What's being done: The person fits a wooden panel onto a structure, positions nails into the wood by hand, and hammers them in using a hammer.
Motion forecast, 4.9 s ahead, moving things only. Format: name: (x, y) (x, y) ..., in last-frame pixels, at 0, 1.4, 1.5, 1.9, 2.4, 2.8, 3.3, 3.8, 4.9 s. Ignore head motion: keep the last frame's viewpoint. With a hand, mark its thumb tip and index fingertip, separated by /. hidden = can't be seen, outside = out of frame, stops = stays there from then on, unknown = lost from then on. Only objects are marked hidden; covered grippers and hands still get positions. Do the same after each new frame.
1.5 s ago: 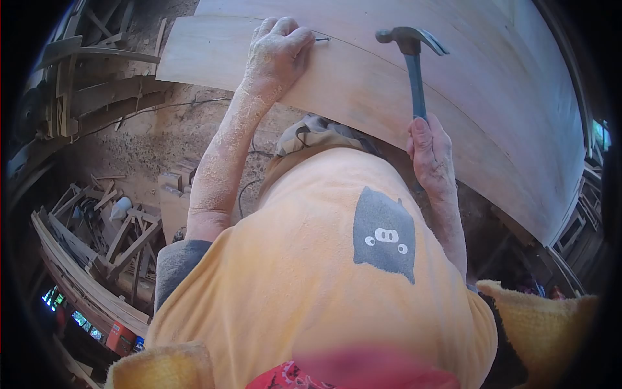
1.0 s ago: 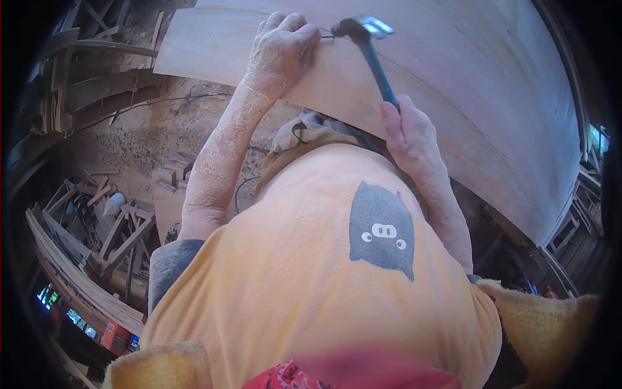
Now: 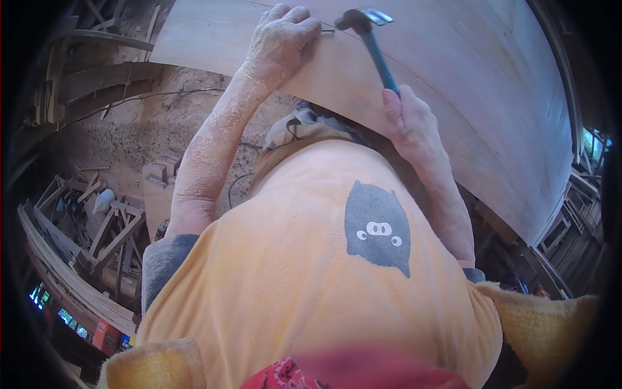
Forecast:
claw hammer with blue handle: (376, 55) (398, 64) (394, 60) (333, 14) outside (388, 37) (408, 44) (410, 45) outside
metal nail: (327, 31) (245, 13) (248, 11) (246, 9) (246, 9) (159, 13) (181, 21) (204, 30) (205, 27)
left hand: (312, 34)/(310, 35) (234, 14)/(232, 14) (236, 14)/(234, 16) (234, 15)/(232, 17) (231, 13)/(229, 17) (165, 17)/(168, 19) outside (189, 41)/(193, 30) (195, 32)/(195, 27)
right hand: (388, 91)/(398, 103) (403, 94)/(403, 113) (399, 91)/(399, 109) (349, 50)/(358, 66) (321, 17)/(335, 35) (391, 63)/(392, 82) (397, 78)/(406, 92) (393, 67)/(398, 85) (245, 42)/(267, 56)

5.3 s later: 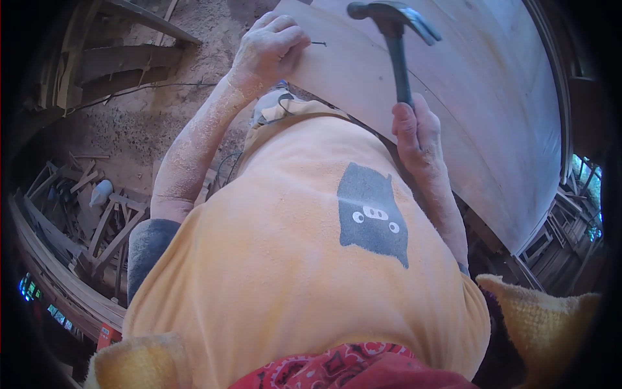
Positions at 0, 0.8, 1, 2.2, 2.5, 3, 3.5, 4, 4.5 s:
claw hammer with blue handle: (398, 58) (379, 60) (461, 73) (445, 98) (441, 95) (455, 106) (450, 103) (436, 109) (445, 42)
metal nail: (318, 43) (319, 46) (319, 45) outside outside (354, 35) (338, 51) (327, 33) (392, 50)
left hand: (300, 42)/(304, 39) (306, 46)/(306, 44) (302, 47)/(307, 42) outside outside (323, 29)/(345, 25) (310, 42)/(330, 39) (307, 21)/(336, 27) (391, 38)/(402, 43)
right hand: (398, 104)/(399, 115) (394, 102)/(398, 111) (414, 113)/(412, 117) (424, 113)/(420, 129) (419, 106)/(416, 122) (429, 102)/(420, 117) (425, 99)/(416, 117) (407, 92)/(399, 107) (395, 83)/(410, 102)

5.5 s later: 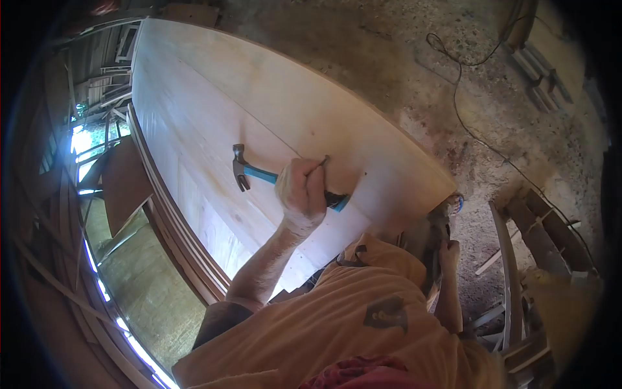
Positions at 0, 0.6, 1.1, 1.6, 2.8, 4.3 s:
claw hammer with blue handle: (268, 177) (311, 175) (303, 186) hidden (308, 180) (322, 115)
metal nail: (324, 161) (308, 161) (290, 154) hidden (293, 154) (245, 174)
left hand: (315, 170)/(316, 168) (307, 168)/(306, 165) (292, 164)/(292, 163) (301, 162)/(300, 161) (294, 165)/(294, 166) (249, 183)/(247, 182)
right hand: (444, 240)/(448, 242) (447, 237)/(458, 239) (447, 235)/(456, 236) (448, 236)/(457, 236) (449, 232)/(459, 234) (406, 111)/(400, 82)

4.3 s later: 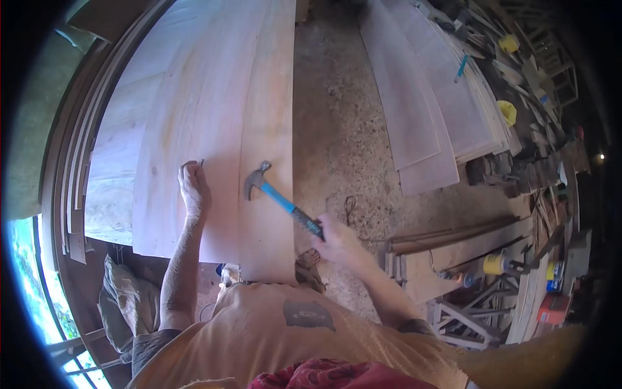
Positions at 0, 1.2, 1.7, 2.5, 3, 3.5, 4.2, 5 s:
claw hammer with blue handle: (280, 199) (287, 91) (299, 85) (262, 17) (255, 14) (255, 14) (254, 15) (242, 36)
metal nail: (202, 163) (185, 166) hidden hidden (208, 49) (192, 62) (170, 83) (173, 128)
left hand: (198, 170)/(198, 169) (185, 175)/(185, 170) (250, 137)/(249, 128) (265, 32)/(261, 30) (209, 51)/(205, 50) (190, 45)/(185, 44) (172, 84)/(165, 87) (223, 81)/(217, 81)
right hand: (313, 238)/(322, 226) (311, 107)/(321, 104) (326, 99)/(335, 96) (281, 15)/(287, 13) (271, 14)/(275, 11) (269, 15)/(274, 11) (270, 16)/(274, 12) (263, 40)/(267, 42)

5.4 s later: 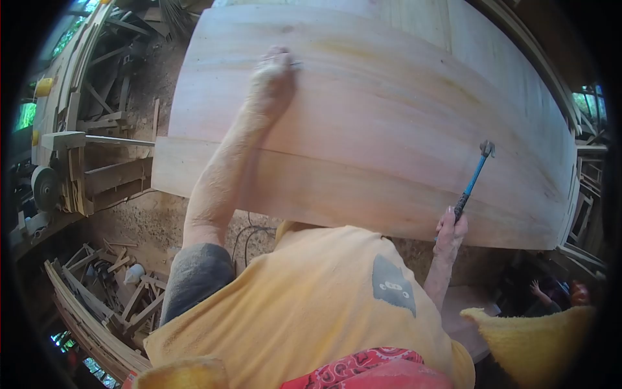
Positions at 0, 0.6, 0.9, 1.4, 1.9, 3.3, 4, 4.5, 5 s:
claw hammer with blue handle: (471, 185) (461, 177) (462, 181) (460, 177) (457, 177) (508, 196) (514, 193) (541, 184) (543, 180)
metal nail: (296, 64) hidden hidden hidden hidden hidden (476, 76) (528, 124) (541, 139)
left hand: (290, 64)/(288, 51) (325, 20)/(328, 12) outside (263, 29)/(258, 27) outside (469, 64)/(464, 59) (474, 77)/(473, 72) (527, 124)/(525, 120) (538, 138)/(540, 135)
right hand: (451, 206)/(447, 213) (445, 199)/(448, 210) (444, 203)/(453, 210) (443, 201)/(450, 209) (441, 202)/(449, 211) (501, 222)/(503, 227) (509, 220)/(512, 221) (541, 204)/(542, 204) (541, 200)/(543, 202)

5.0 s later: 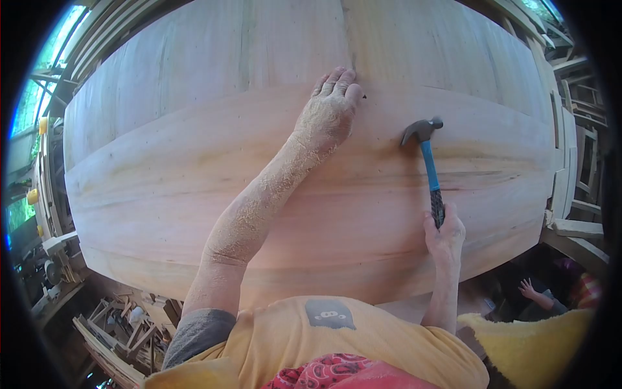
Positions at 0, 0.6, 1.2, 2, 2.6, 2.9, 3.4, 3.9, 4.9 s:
claw hammer with blue handle: (431, 169) (431, 173) (433, 180) (443, 177) (511, 171) (511, 171) (511, 171) (535, 165) (523, 133)
metal nail: (363, 96) hidden hidden (412, 100) (468, 112) (482, 134) (481, 107) (490, 94) (489, 91)
left hand: (348, 101)/(351, 91) (339, 24)/(338, 16) (381, 144)/(381, 135) (406, 99)/(405, 93) (465, 114)/(464, 108) (477, 132)/(477, 127) (477, 107)/(479, 103) (488, 93)/(487, 91) (483, 92)/(483, 88)
right hand: (428, 213)/(439, 214) (429, 214)/(439, 214) (429, 222)/(439, 223) (455, 218)/(460, 214) (505, 203)/(508, 204) (505, 205)/(508, 204) (506, 206)/(509, 203) (524, 189)/(521, 187) (522, 157)/(517, 166)

